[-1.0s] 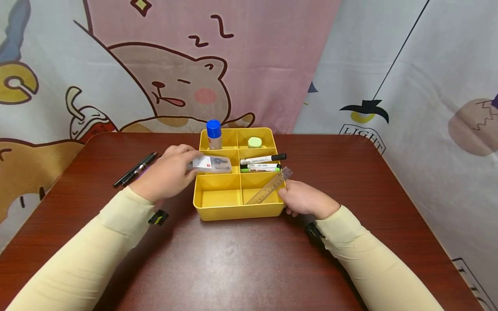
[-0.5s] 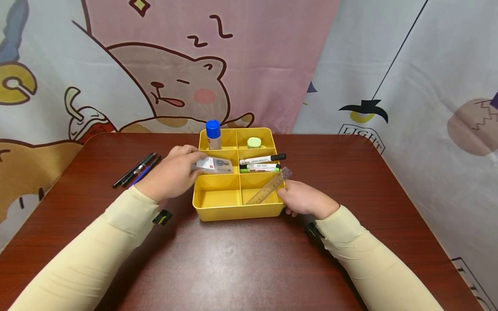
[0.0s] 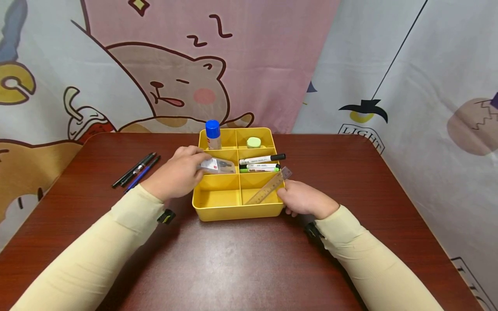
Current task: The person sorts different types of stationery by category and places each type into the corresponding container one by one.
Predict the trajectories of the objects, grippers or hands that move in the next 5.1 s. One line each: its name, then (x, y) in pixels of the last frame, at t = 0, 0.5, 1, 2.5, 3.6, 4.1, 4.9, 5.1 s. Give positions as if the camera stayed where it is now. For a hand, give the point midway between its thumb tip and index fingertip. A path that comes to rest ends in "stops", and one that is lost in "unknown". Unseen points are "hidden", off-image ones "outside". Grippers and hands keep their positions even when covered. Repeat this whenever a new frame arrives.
left hand: (209, 164) (211, 165) (214, 165) (198, 161) (169, 167) (161, 171) (157, 177) (158, 178)

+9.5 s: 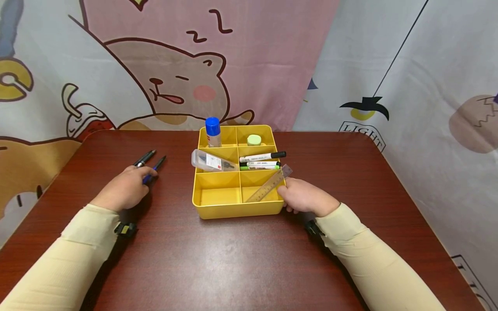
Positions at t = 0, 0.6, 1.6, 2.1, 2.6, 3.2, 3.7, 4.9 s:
blue pen: (149, 177) (150, 176) (153, 171) (156, 169) (164, 166) (169, 167) (174, 168) (196, 175)
left hand: (151, 181) (153, 182) (157, 179) (160, 178) (165, 178) (170, 180) (174, 182) (186, 191)

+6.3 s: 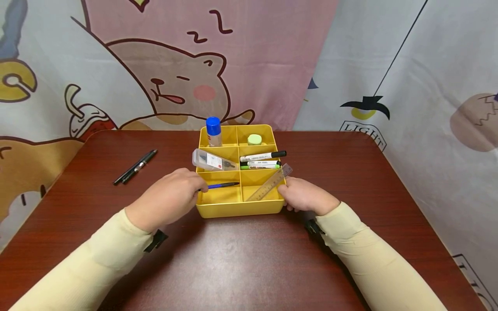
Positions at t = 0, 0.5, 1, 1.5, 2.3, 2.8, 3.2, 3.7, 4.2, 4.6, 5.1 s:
left hand: (202, 192) (207, 194) (195, 185) (172, 175) (147, 173) (146, 176) (140, 174) (133, 174) (131, 181) stops

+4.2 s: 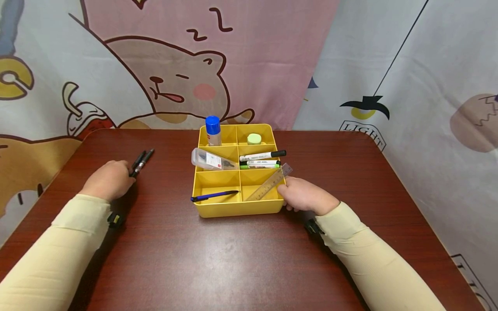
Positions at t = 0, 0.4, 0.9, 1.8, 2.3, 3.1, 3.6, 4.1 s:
black gel pen with clear barrel: (139, 168) (140, 169) (147, 172) (154, 160) (159, 159) (183, 166) (191, 175) (201, 186)
left hand: (130, 180) (126, 183) (129, 184) (141, 174) (146, 170) (167, 177) (176, 182) (186, 188)

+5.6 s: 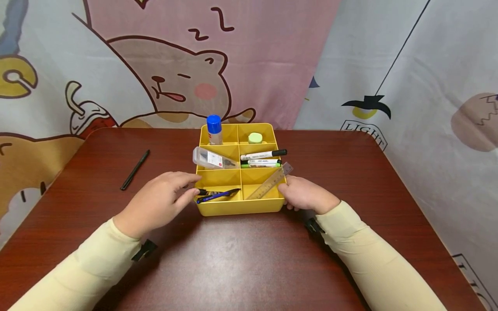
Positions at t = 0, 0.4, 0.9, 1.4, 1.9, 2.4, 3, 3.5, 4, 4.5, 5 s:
slim all-black pen: (135, 170) (135, 170) (135, 170) (135, 170) (140, 164) (140, 165) (141, 168) (143, 171) (146, 170) (153, 164) (162, 163)
left hand: (200, 186) (173, 172) (157, 173) (155, 177) (146, 178) (144, 181) (138, 182) (138, 183) (140, 182) (148, 177) (156, 176)

